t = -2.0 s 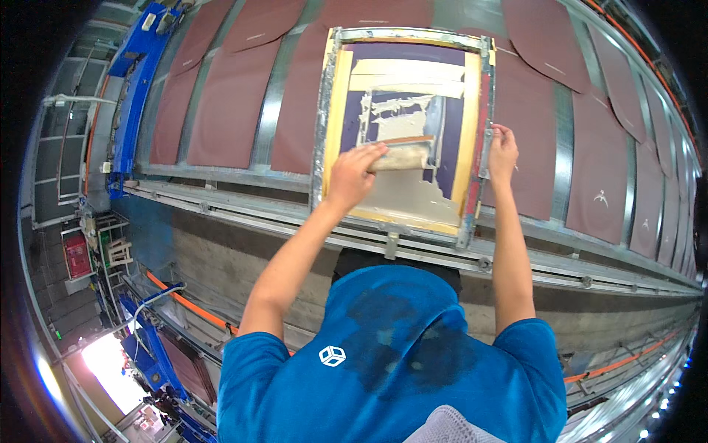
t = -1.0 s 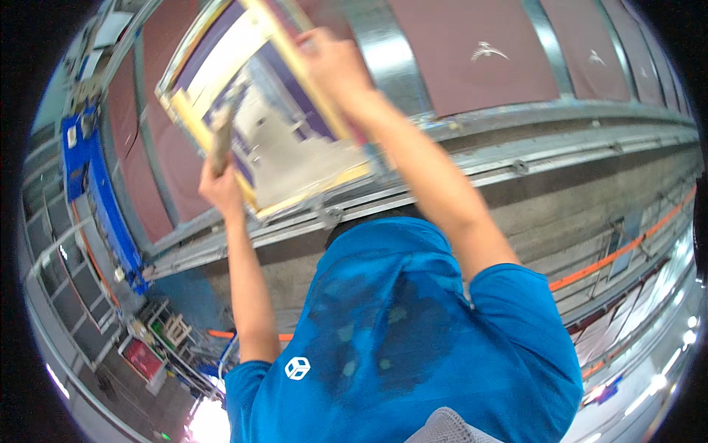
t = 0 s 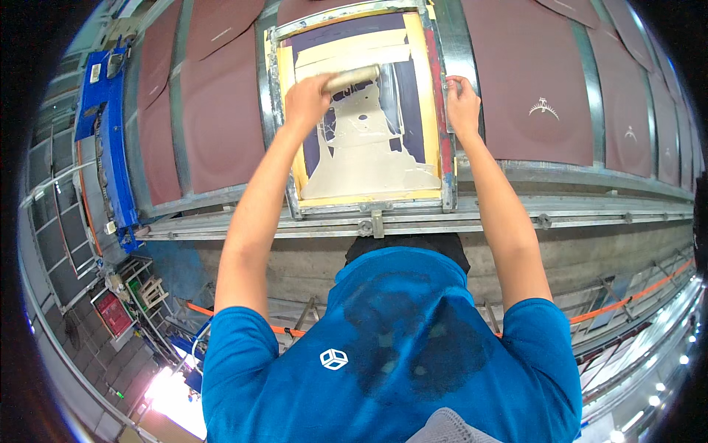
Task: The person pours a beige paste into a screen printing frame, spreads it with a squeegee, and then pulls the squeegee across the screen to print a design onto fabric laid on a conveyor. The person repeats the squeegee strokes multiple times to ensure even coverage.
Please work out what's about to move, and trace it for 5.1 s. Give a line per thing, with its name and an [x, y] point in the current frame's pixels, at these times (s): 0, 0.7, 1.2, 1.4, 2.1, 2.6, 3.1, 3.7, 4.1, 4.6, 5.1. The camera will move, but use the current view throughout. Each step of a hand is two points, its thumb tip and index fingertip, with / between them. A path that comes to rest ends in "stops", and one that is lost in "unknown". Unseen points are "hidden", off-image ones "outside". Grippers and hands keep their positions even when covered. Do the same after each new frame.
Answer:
screen printing frame with yellow tape: [362, 109] [363, 125] [369, 144] [367, 162] [251, 174] [259, 173] [259, 172] [274, 174] [218, 185] [207, 183] [211, 180]
wooden-handled squeegee: [350, 80] [366, 191] [376, 196] [393, 220] [267, 225] [249, 144] [266, 201] [279, 233] [228, 231] [222, 222] [201, 156]
left hand: [324, 94]/[335, 76] [349, 209]/[365, 187] [370, 220]/[376, 199] [377, 233]/[388, 217] [258, 233]/[264, 217] [236, 159]/[238, 143] [255, 213]/[261, 197] [274, 248]/[274, 231] [229, 250]/[225, 233] [216, 233]/[218, 220] [192, 173]/[195, 159]
right hand: [451, 82]/[450, 81] [469, 99]/[466, 96] [471, 116]/[466, 112] [456, 134]/[452, 129] [320, 145]/[322, 141] [331, 142]/[333, 139] [333, 142]/[336, 139] [344, 141]/[347, 135] [265, 155]/[268, 151] [246, 160]/[251, 157] [249, 154]/[255, 151]

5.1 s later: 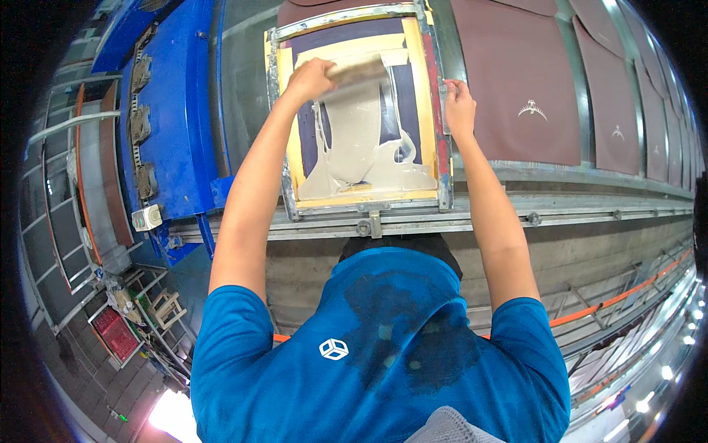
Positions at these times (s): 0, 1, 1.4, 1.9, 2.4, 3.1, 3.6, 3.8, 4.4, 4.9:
screen printing frame with yellow tape: [357, 109] [360, 99] [379, 81] [355, 75] [272, 178] [223, 255] [239, 312] [233, 308] [208, 209] [212, 149]
wooden-handled squeegee: [354, 73] [348, 63] [367, 157] [269, 155] [198, 218] [225, 301] [287, 351] [279, 347] [216, 256] [210, 197]
left hand: [332, 93]/[336, 77] [324, 80]/[337, 62] [344, 179]/[358, 153] [253, 158]/[260, 157] [186, 229]/[200, 211] [216, 312]/[224, 300] [280, 360]/[284, 352] [275, 356]/[278, 348] [209, 265]/[216, 259] [200, 203]/[211, 197]
right hand: [451, 85]/[448, 85] [450, 75]/[447, 76] [449, 69]/[446, 69] [453, 71]/[447, 72] [427, 100]/[413, 76] [270, 197]/[267, 181] [219, 276]/[217, 274] [213, 274]/[211, 270] [226, 174]/[227, 166] [228, 123]/[234, 106]

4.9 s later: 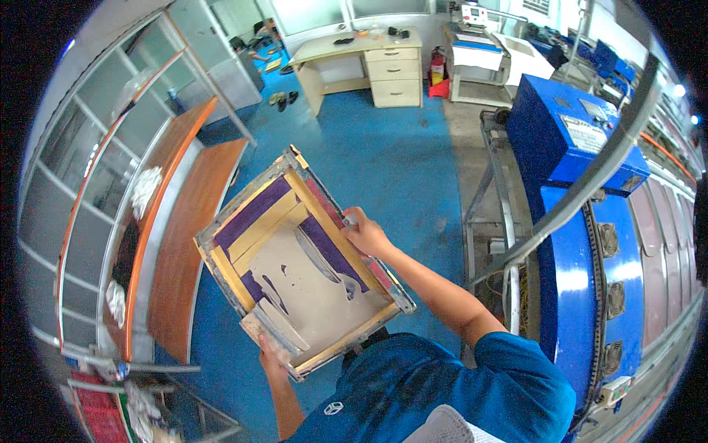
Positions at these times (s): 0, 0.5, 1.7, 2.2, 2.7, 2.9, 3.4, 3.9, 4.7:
screen printing frame with yellow tape: [301, 266] [352, 190] [486, 136] [492, 116] [535, 87] [587, 86] [604, 78] [626, 121] [614, 112]
wooden-handled squeegee: [273, 331] [294, 235] [421, 148] [429, 120] [489, 95] [554, 92] [578, 65] [608, 97] [612, 101]
left hand: [261, 334]/[271, 332] [279, 231]/[288, 235] [416, 132]/[407, 143] [425, 108]/[418, 120] [490, 81]/[477, 97] [557, 79]/[543, 93] [579, 58]/[571, 65] [607, 90]/[603, 98] [609, 95]/[609, 97]
right hand: [346, 231]/[351, 214] [413, 185]/[422, 178] [547, 170]/[549, 166] [548, 140]/[550, 138] [574, 102]/[573, 101] [612, 97]/[610, 96] [627, 102]/[627, 103] [649, 151]/[649, 152] [640, 134]/[640, 137]

